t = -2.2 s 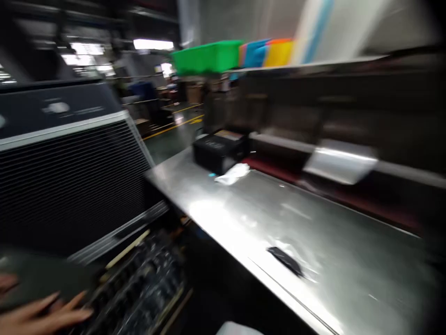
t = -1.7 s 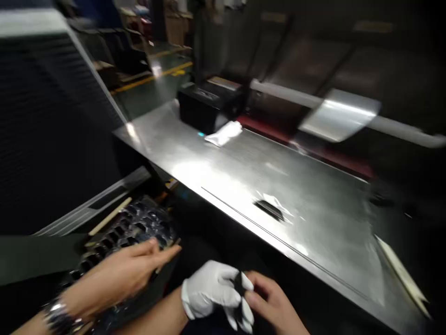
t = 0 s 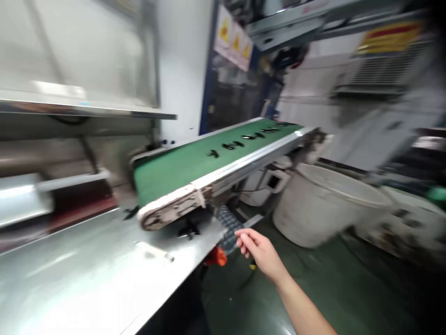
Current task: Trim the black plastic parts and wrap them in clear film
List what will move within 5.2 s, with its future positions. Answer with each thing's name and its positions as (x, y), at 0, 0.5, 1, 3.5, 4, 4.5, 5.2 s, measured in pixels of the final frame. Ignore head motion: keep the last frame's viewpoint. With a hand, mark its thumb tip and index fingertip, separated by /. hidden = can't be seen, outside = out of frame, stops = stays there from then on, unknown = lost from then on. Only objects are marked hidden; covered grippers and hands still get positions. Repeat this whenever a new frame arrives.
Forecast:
cream utility knife: (155, 251) (147, 240) hidden outside outside outside outside
right hand: (233, 232)/(229, 234) (137, 260)/(136, 250) unknown

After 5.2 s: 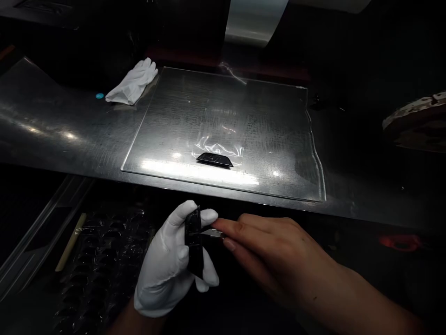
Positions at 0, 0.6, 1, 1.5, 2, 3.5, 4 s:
cream utility knife: (216, 234) (216, 257) (232, 220) (242, 216) (246, 216) (229, 236) (231, 247)
black plastic part: (195, 243) (198, 242) (205, 246) (212, 251) (216, 249) (195, 225) (195, 243)
left hand: (189, 243)/(194, 204) (195, 244)/(197, 208) (201, 252)/(205, 203) (219, 261)/(211, 210) (225, 253)/(215, 209) (202, 222)/(196, 204) (214, 241)/(201, 227)
right hand: (231, 246)/(208, 227) (236, 261)/(209, 245) (255, 231)/(228, 212) (250, 230)/(226, 210) (253, 229)/(230, 211) (247, 241)/(232, 233) (249, 250)/(245, 259)

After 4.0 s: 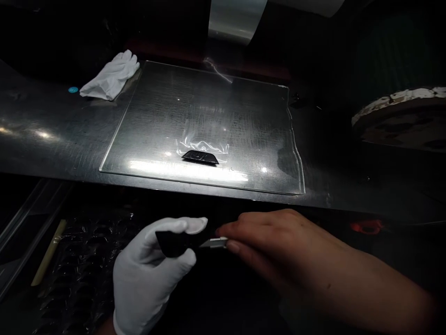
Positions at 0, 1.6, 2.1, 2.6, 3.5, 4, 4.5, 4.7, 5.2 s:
cream utility knife: (218, 243) (227, 218) (228, 218) (312, 150) (332, 160) stops
black plastic part: (178, 243) (208, 270) (206, 269) (232, 235) (207, 218) hidden hidden hidden (265, 246)
red air blow gun: (367, 225) hidden hidden hidden (414, 286) (280, 256) (324, 270) (348, 277) (386, 231)
left hand: (197, 239)/(184, 226) (211, 254)/(229, 247) (208, 248)/(227, 249) (249, 236)/(240, 217) (217, 220)/(213, 214) (208, 194)/(209, 197) (210, 198)/(208, 198) (233, 211)/(228, 208) (260, 247)/(261, 225)
right hand: (233, 245)/(229, 254) (251, 223)/(223, 206) (249, 221)/(236, 218) (319, 148)/(314, 143) (371, 270)/(348, 254) (272, 259)/(268, 251) unknown

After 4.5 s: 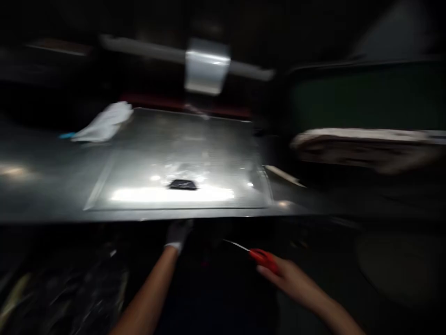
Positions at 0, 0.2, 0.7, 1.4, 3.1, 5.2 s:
black plastic part: hidden hidden (235, 247) (220, 245) (258, 254) hidden
red air blow gun: (291, 268) (303, 270) (329, 225) stops
left hand: (199, 216)/(197, 216) (220, 226)/(216, 224) (230, 248)/(232, 232) (227, 258)/(220, 232) unknown

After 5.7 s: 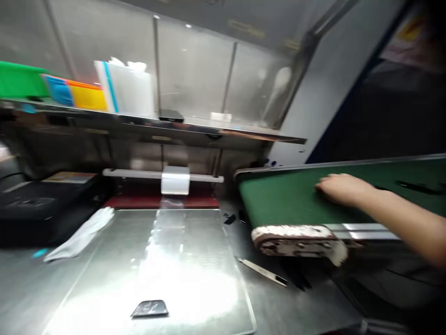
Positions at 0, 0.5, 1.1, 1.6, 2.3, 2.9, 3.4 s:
black plastic part: (320, 189) outside outside outside outside outside outside
right hand: (314, 156)/(308, 170) outside outside outside outside outside outside

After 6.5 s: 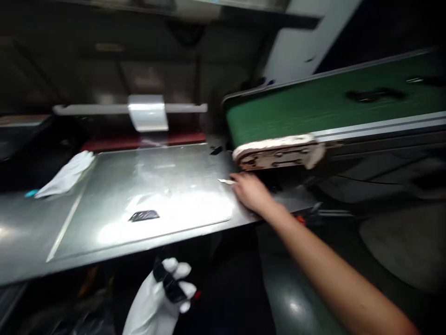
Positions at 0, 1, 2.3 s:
cream utility knife: (231, 182) (153, 284) (158, 290)
black plastic part: (169, 282) (140, 301) (140, 301)
left hand: (164, 271)/(174, 259) (134, 294)/(159, 273) (135, 291)/(160, 278)
right hand: (235, 186)/(231, 180) (167, 288)/(150, 290) (169, 293)/(157, 286)

